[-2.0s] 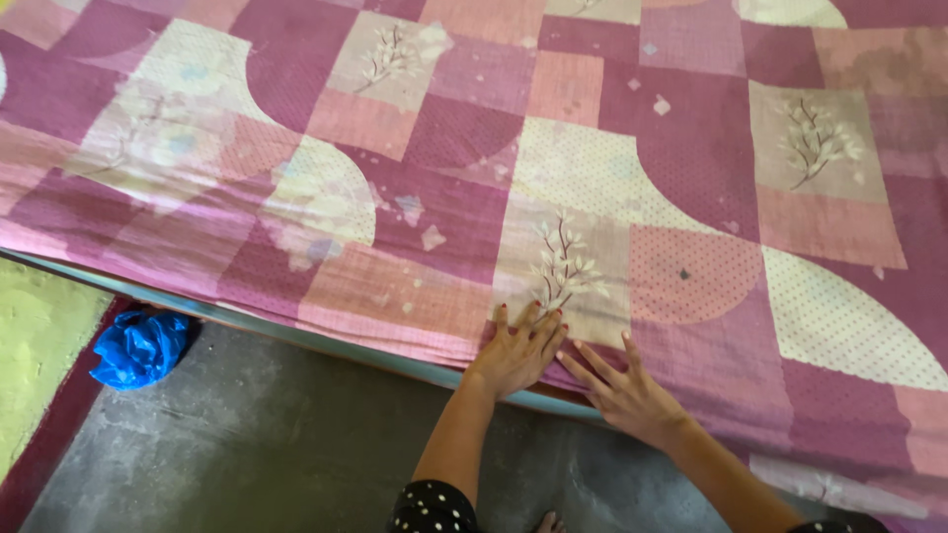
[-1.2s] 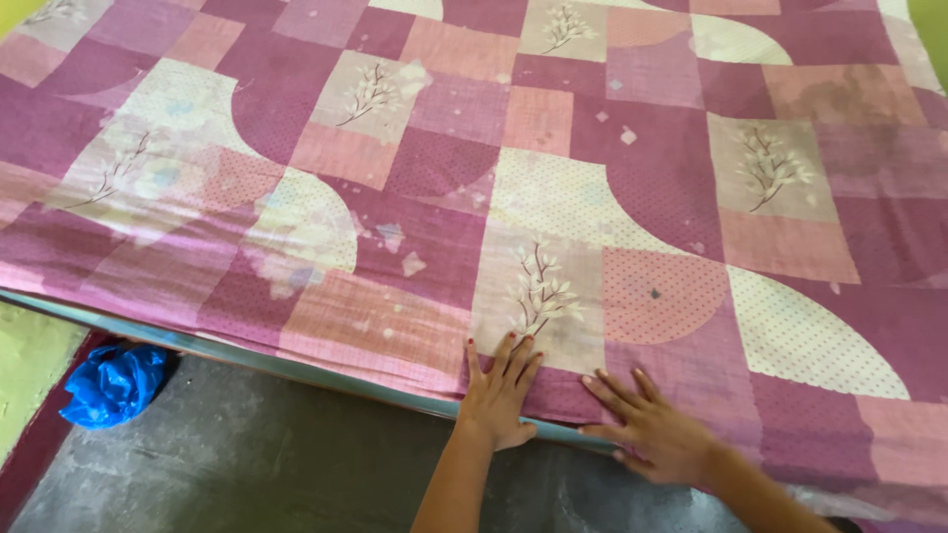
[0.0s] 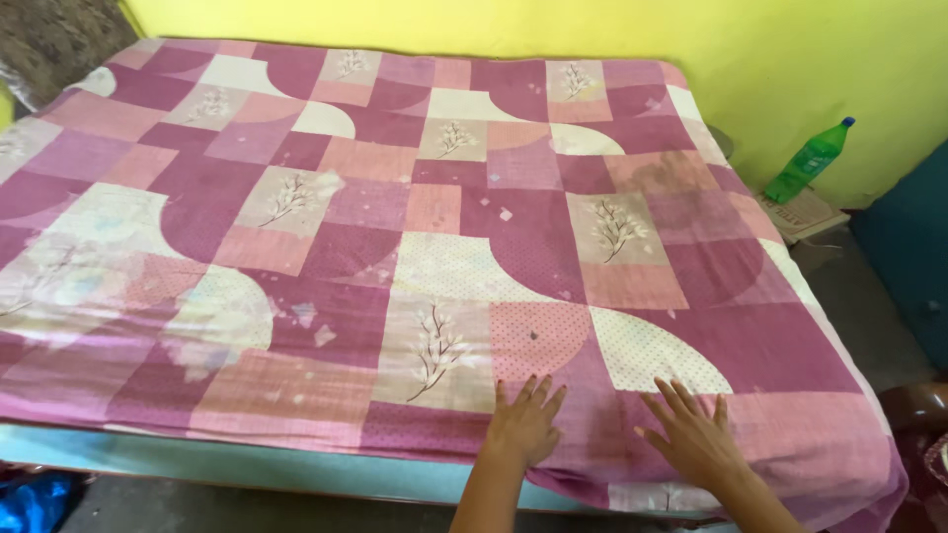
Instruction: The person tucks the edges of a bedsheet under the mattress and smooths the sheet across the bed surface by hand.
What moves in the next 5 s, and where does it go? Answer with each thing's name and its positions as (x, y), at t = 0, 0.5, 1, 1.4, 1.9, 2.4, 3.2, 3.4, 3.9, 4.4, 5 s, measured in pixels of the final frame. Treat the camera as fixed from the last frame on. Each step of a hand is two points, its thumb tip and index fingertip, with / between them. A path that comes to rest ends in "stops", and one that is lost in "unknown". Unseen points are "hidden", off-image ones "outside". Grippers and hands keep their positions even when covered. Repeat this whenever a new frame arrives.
pink and purple patchwork bedsheet: (434, 207) (455, 211) (459, 195) (458, 204) (473, 218) (475, 215) (480, 215) stops
left hand: (555, 432)/(562, 387) (566, 410)/(576, 372) (577, 422)/(569, 377) (614, 432)/(597, 382) (605, 487)/(594, 405) (571, 426)/(595, 399) (583, 475)/(604, 406) (576, 469)/(610, 402) (585, 469)/(599, 408) (609, 496)/(601, 402) (588, 458)/(595, 399)
right hand: (643, 435)/(650, 395) (636, 423)/(635, 386) (665, 410)/(657, 376) (668, 447)/(659, 402) (674, 486)/(673, 410) (633, 529)/(611, 459) (704, 502)/(685, 486) (720, 510)/(697, 489) (663, 523)/(625, 489) (754, 503)/(720, 470) (698, 504)/(656, 475)

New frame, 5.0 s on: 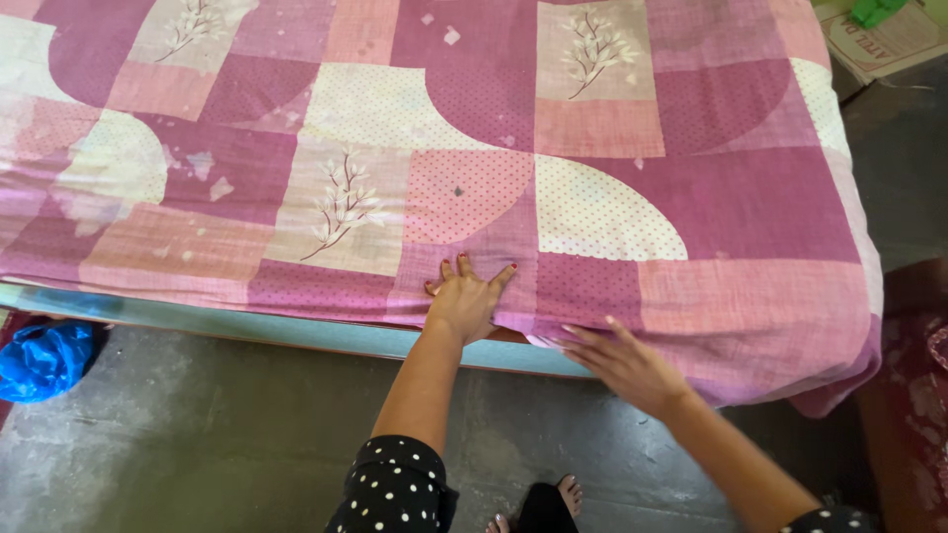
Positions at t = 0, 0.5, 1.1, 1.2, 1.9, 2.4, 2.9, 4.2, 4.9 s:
pink and purple patchwork bedsheet: (363, 30) (377, 30) (426, 29) (446, 27) (477, 24) (493, 12) (502, 11) (465, 5) outside
left hand: (491, 323)/(509, 263) (509, 339)/(513, 267) (657, 359)/(701, 297) (670, 362)/(703, 301) (743, 364)/(744, 354) (744, 350)/(739, 346) (746, 337)/(743, 335) (725, 363)/(726, 361) (860, 289)/(858, 282)
right hand: (605, 373)/(563, 343) (695, 391)/(654, 354) (801, 411)/(762, 371) (806, 407)/(773, 371) (828, 385)/(797, 357) (813, 402)/(811, 324) outside/(926, 208) (856, 342)/(845, 319) (870, 314)/(841, 290)

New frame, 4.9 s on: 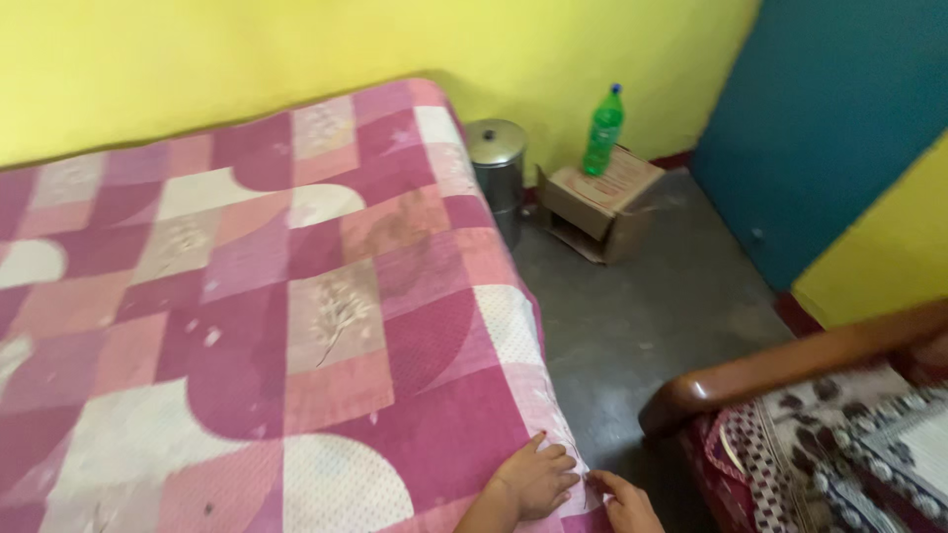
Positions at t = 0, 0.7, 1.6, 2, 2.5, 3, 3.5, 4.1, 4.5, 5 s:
pink and purple patchwork bedsheet: (126, 352) (117, 364) (110, 366) (121, 359) (118, 362) (161, 355) (163, 349) (146, 345) (160, 333) (141, 340)
left hand: (569, 498)/(574, 482) (580, 488)/(555, 472) (557, 479)/(521, 473) (562, 493)/(552, 439) (569, 475)/(556, 425) (547, 423)/(504, 390) (538, 407)/(513, 375) (539, 409)/(519, 368) (530, 396)/(515, 368) (523, 380)/(520, 374)
right hand: (613, 493)/(587, 471) (585, 511)/(581, 493) outside (599, 513)/outside (580, 436)/(578, 438) (597, 388)/(590, 388) (557, 375)/(555, 378) (530, 369)/(541, 387) (540, 365)/(542, 369) (524, 396)/(531, 393)

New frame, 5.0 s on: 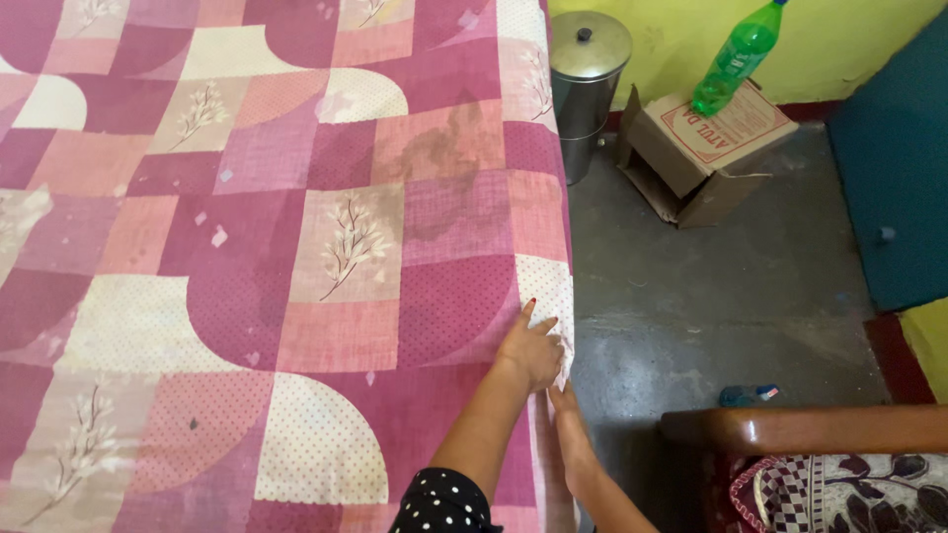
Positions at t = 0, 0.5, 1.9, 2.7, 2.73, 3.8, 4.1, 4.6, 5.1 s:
pink and purple patchwork bedsheet: (136, 234) (141, 219) (162, 179) (197, 139) (193, 137) (193, 139) (164, 164) (178, 157) (179, 147)
left hand: (555, 367)/(553, 355) (549, 343)/(553, 314) (530, 230)/(498, 203) (525, 184)/(481, 178) (528, 186)/(484, 180) (552, 209)/(525, 207) (504, 251)/(503, 255) (482, 249)/(485, 258) (499, 241)/(494, 249)
right hand: (551, 392)/(561, 382) (556, 353)/(546, 361) (531, 196)/(534, 194) (521, 146)/(508, 136) (522, 146)/(508, 136) (528, 184)/(517, 181) (509, 187)/(504, 191) (479, 164)/(481, 175) (506, 162)/(498, 169)

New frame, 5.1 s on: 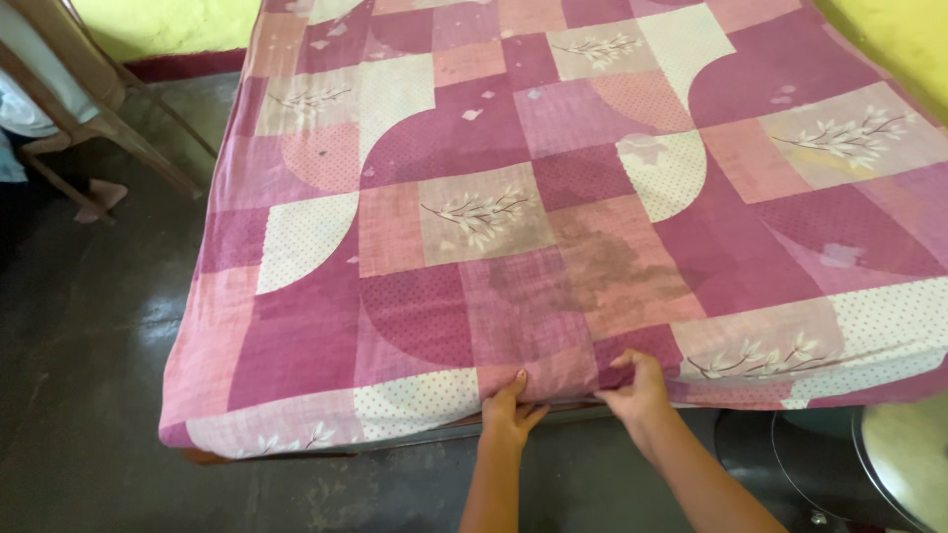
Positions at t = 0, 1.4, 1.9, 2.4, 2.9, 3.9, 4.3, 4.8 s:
pink and purple patchwork bedsheet: (468, 62) (459, 53) (479, 67) (523, 64) (531, 67) (572, 55) (548, 57) (548, 62)
left hand: (521, 372)/(521, 371) (611, 348)/(588, 343) (705, 348)/(681, 328) (853, 353)/(831, 330) (837, 372)/(834, 375) (820, 307)/(783, 355) (800, 327)/(776, 352) (805, 325)/(778, 353)
right hand: (619, 358)/(618, 353) (684, 369)/(697, 385) (845, 361)/(845, 368) outside outside outside outside/(947, 285) (911, 263)/outside

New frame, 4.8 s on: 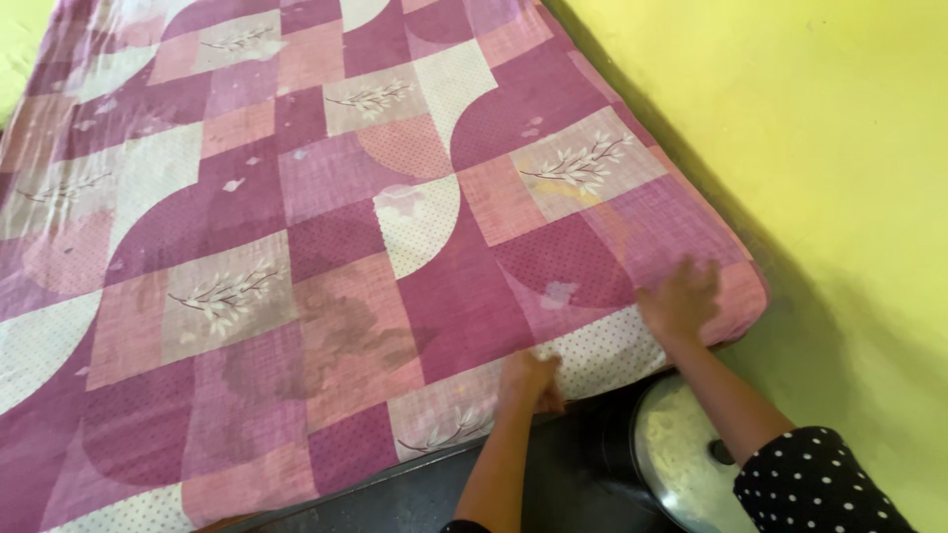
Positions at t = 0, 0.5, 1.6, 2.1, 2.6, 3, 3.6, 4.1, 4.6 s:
pink and purple patchwork bedsheet: (237, 127) (242, 114) (321, 74) (362, 86) (281, 78) (249, 89) (194, 85) (162, 85) (192, 97)
left hand: (558, 352)/(545, 380) (525, 376)/(502, 329) (655, 214)/(657, 176) (685, 221)/(689, 193) (615, 280)/(620, 252) (420, 307)/(405, 276) (344, 307)/(349, 274) (144, 323)/(141, 292) (169, 309)/(170, 275)
right hand: (634, 282)/(684, 260) (595, 346)/(606, 304) (776, 226)/(782, 224) (776, 245)/(782, 245) (629, 293)/(642, 260) (616, 317)/(624, 288) (386, 310)/(412, 284) (77, 369)/(87, 336) (366, 306)/(398, 280)

